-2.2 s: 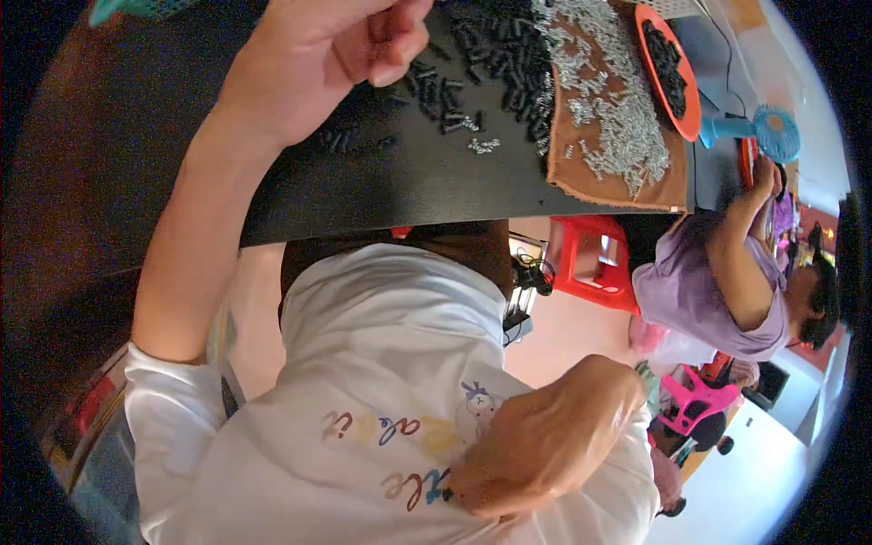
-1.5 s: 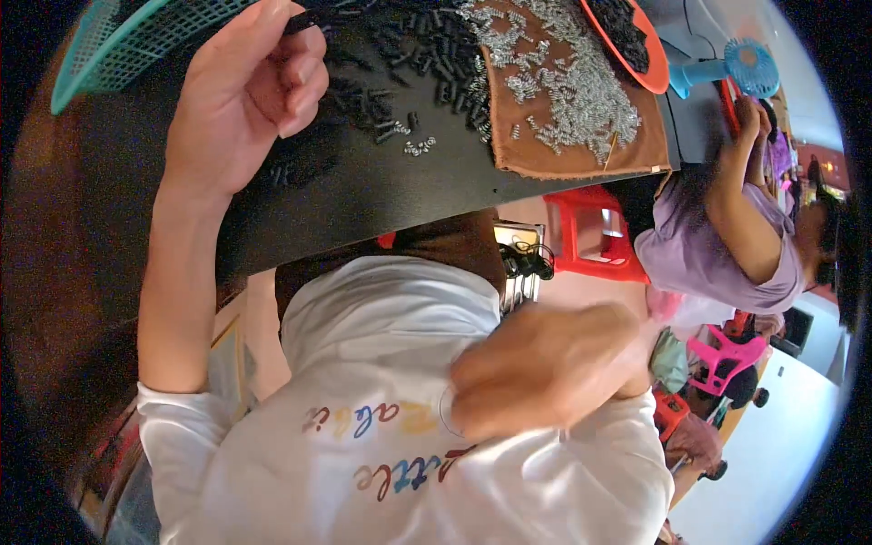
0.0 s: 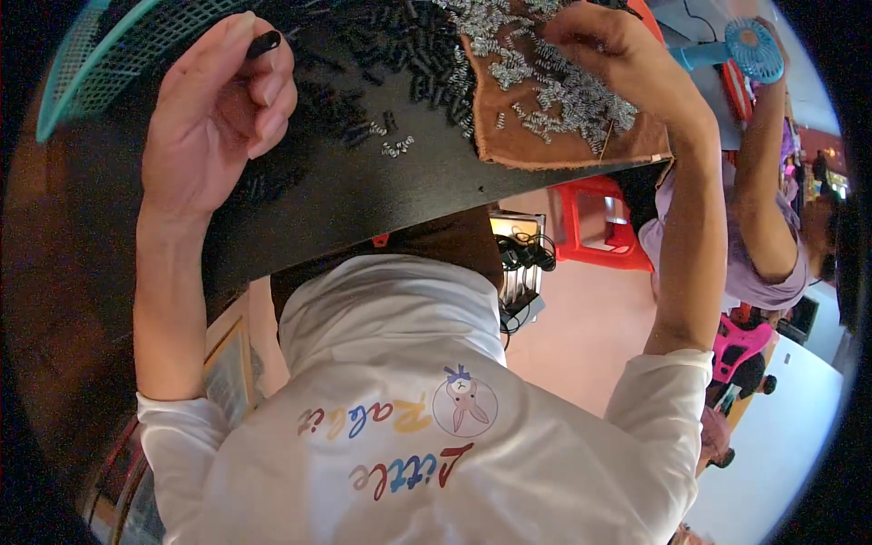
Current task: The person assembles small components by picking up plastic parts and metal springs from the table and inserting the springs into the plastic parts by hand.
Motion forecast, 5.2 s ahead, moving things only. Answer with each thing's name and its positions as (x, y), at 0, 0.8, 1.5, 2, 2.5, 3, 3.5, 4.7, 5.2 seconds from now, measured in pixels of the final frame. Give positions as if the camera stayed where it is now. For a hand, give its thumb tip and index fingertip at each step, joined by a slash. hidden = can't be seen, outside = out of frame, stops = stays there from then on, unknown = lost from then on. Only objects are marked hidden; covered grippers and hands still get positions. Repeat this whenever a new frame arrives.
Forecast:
black plastic tube: (263, 44) (263, 59) (268, 28) (295, 15) (319, 18) (293, 16) hidden (347, 51) (355, 64)
small metal spring: hidden hidden (286, 14) (310, 5) hidden hidden hidden hidden hidden
black plastic plunger pin: hidden hidden hidden hidden hidden hidden hidden (415, 39) (399, 60)
left hand: (231, 32)/(268, 57) (222, 45)/(271, 62) (234, 18)/(278, 34) (271, 4)/(299, 37) (300, 4)/(324, 40) outside/(301, 23) outside (321, 32)/(357, 55) (329, 43)/(366, 75)
right hand: (555, 48)/(540, 33) (539, 41)/(536, 22) (293, 0)/outside outside (349, 16)/outside outside (438, 61)/(430, 47) (422, 55)/(418, 36) (398, 75)/(405, 50)

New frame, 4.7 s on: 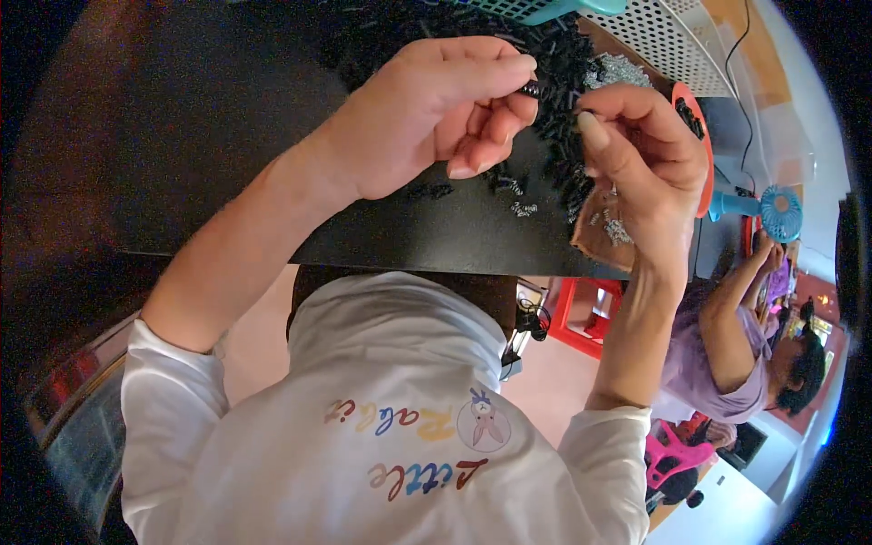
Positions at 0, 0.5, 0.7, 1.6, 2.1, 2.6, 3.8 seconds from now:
black plastic tube: (529, 90) (529, 107) (532, 111) (538, 141) (534, 149) (538, 152) (549, 160)
black plastic plunger pin: (580, 112) (567, 125) (569, 136) (560, 161) (553, 167) (554, 169) (561, 178)
left hand: (517, 58)/(533, 98) (517, 73)/(531, 122) (518, 78)/(532, 126) (533, 110)/(528, 146) (535, 121)/(520, 155) (542, 121)/(517, 157) (558, 128)/(525, 164)
right hand: (580, 129)/(583, 110) (560, 138)/(576, 119) (558, 149)/(580, 134) (541, 171)/(568, 158) (534, 174)/(560, 162) (539, 173)/(567, 165) (541, 186)/(567, 172)

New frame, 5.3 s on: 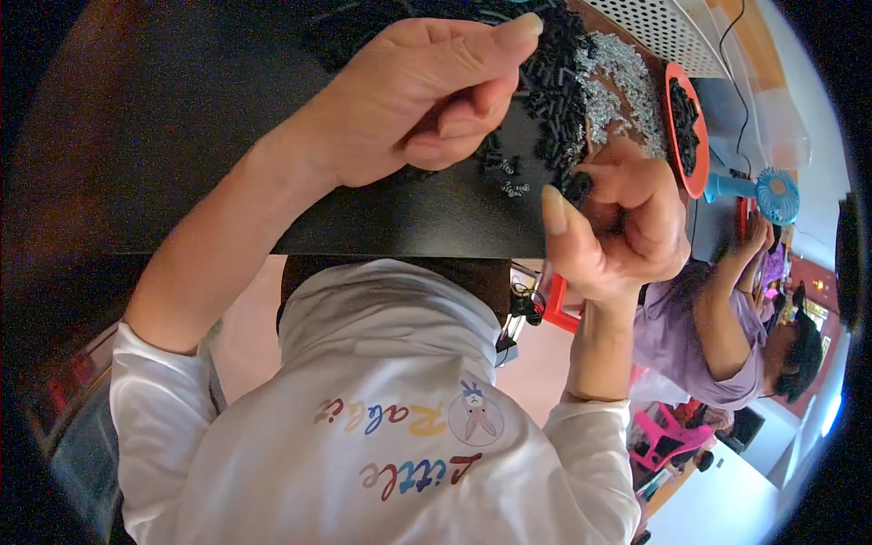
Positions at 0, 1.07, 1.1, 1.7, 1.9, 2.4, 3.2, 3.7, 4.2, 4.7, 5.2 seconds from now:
black plastic tube: hidden hidden hidden hidden hidden (506, 85) (506, 81) (439, 94) (388, 95) (364, 79) (362, 26)
left hand: (510, 18)/(466, 107) outside/(368, 12) outside/(346, 15) outside outside (467, 29)/(458, 78) (482, 49)/(501, 83) (406, 41)/(432, 95) (344, 53)/(409, 103) (338, 29)/(364, 89) outside/(361, 55)
right hand: (522, 193)/(584, 180) (574, 87)/(566, 61) (563, 78)/(555, 52) (520, 49)/(508, 27) (522, 54)/(511, 26) (500, 102)/(546, 50) (505, 102)/(527, 80) (648, 165)/(652, 147) (641, 193)/(637, 171) (637, 210)/(633, 187) (636, 175)/(632, 153)

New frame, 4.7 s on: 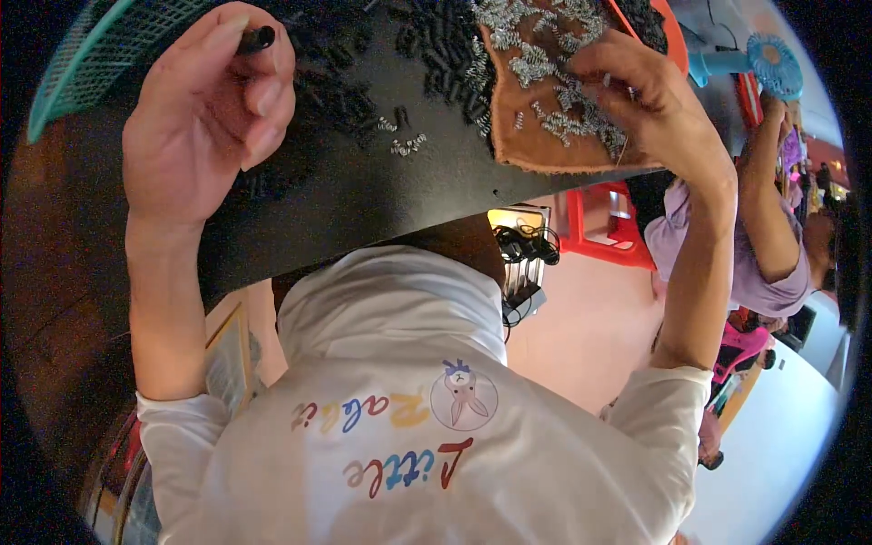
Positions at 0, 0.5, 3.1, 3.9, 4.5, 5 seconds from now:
black plastic tube: (256, 40) (243, 9) hidden outside hidden hidden
left hand: (224, 16)/(262, 47) outside/(253, 27) outside/(304, 6) outside outside outside
right hand: (597, 87)/(582, 65) (573, 47)/(562, 30) (555, 33)/(536, 17) outside outside (358, 23)/(358, 12)

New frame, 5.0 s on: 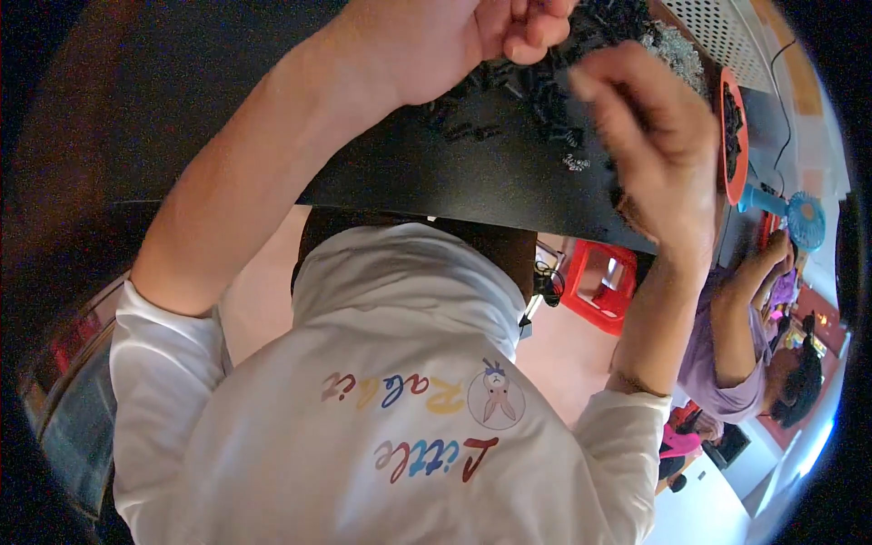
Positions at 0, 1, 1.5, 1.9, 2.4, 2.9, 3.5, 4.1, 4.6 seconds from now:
black plastic tube: hidden outside (594, 47) (597, 64) (605, 74) (605, 79) (614, 89) (614, 103) (649, 120)
black plastic plunger pin: hidden (619, 47) (636, 84) (623, 95) (628, 104) (621, 104) (624, 109) (608, 120) (639, 138)
left hand: outside outside/(573, 2) (587, 9)/(579, 47) (593, 33)/(583, 66) (604, 44)/(593, 73) (613, 53)/(585, 82) (625, 62)/(600, 90) (641, 60)/(595, 106) outside/(550, 56)
right hand: (588, 82)/(590, 70) (627, 72)/(632, 57) (621, 98)/(645, 83) (605, 108)/(635, 93) (608, 111)/(643, 101) (605, 116)/(637, 104) (606, 116)/(635, 114) (588, 126)/(625, 59) (602, 130)/(649, 112)

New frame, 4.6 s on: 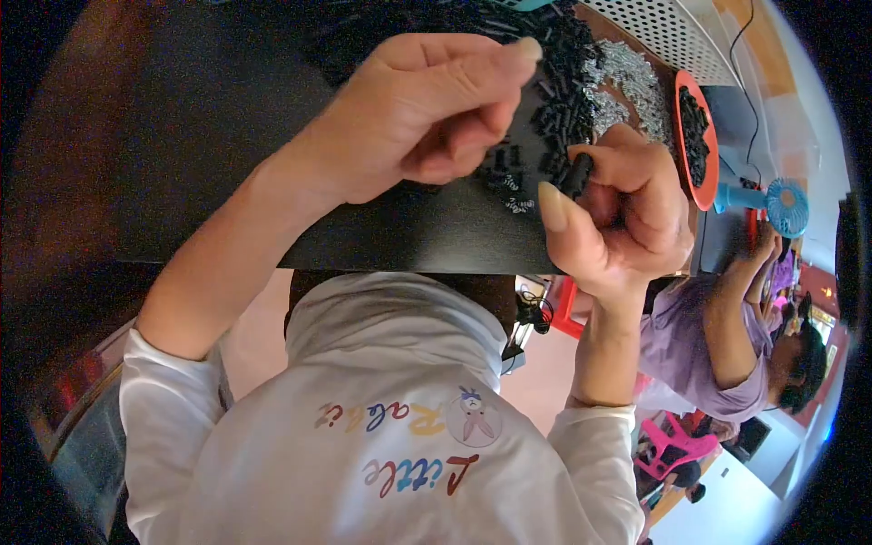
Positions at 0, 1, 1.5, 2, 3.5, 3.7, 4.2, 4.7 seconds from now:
black plastic tube: hidden hidden hidden hidden (545, 92) (547, 70) hidden hidden
left hand: (515, 46)/(473, 123) outside/(448, 70) outside/(393, 9) outside/(448, 9) (537, 62)/(508, 125) (523, 52)/(514, 101) (415, 16)/(438, 53) (370, 29)/(388, 60)
right hand: (533, 185)/(582, 158) (719, 137)/(707, 147) (561, 65)/(556, 52) (548, 75)/(540, 55) (534, 112)/(552, 99) (535, 92)/(550, 57) (672, 180)/(670, 167) (651, 189)/(651, 174)

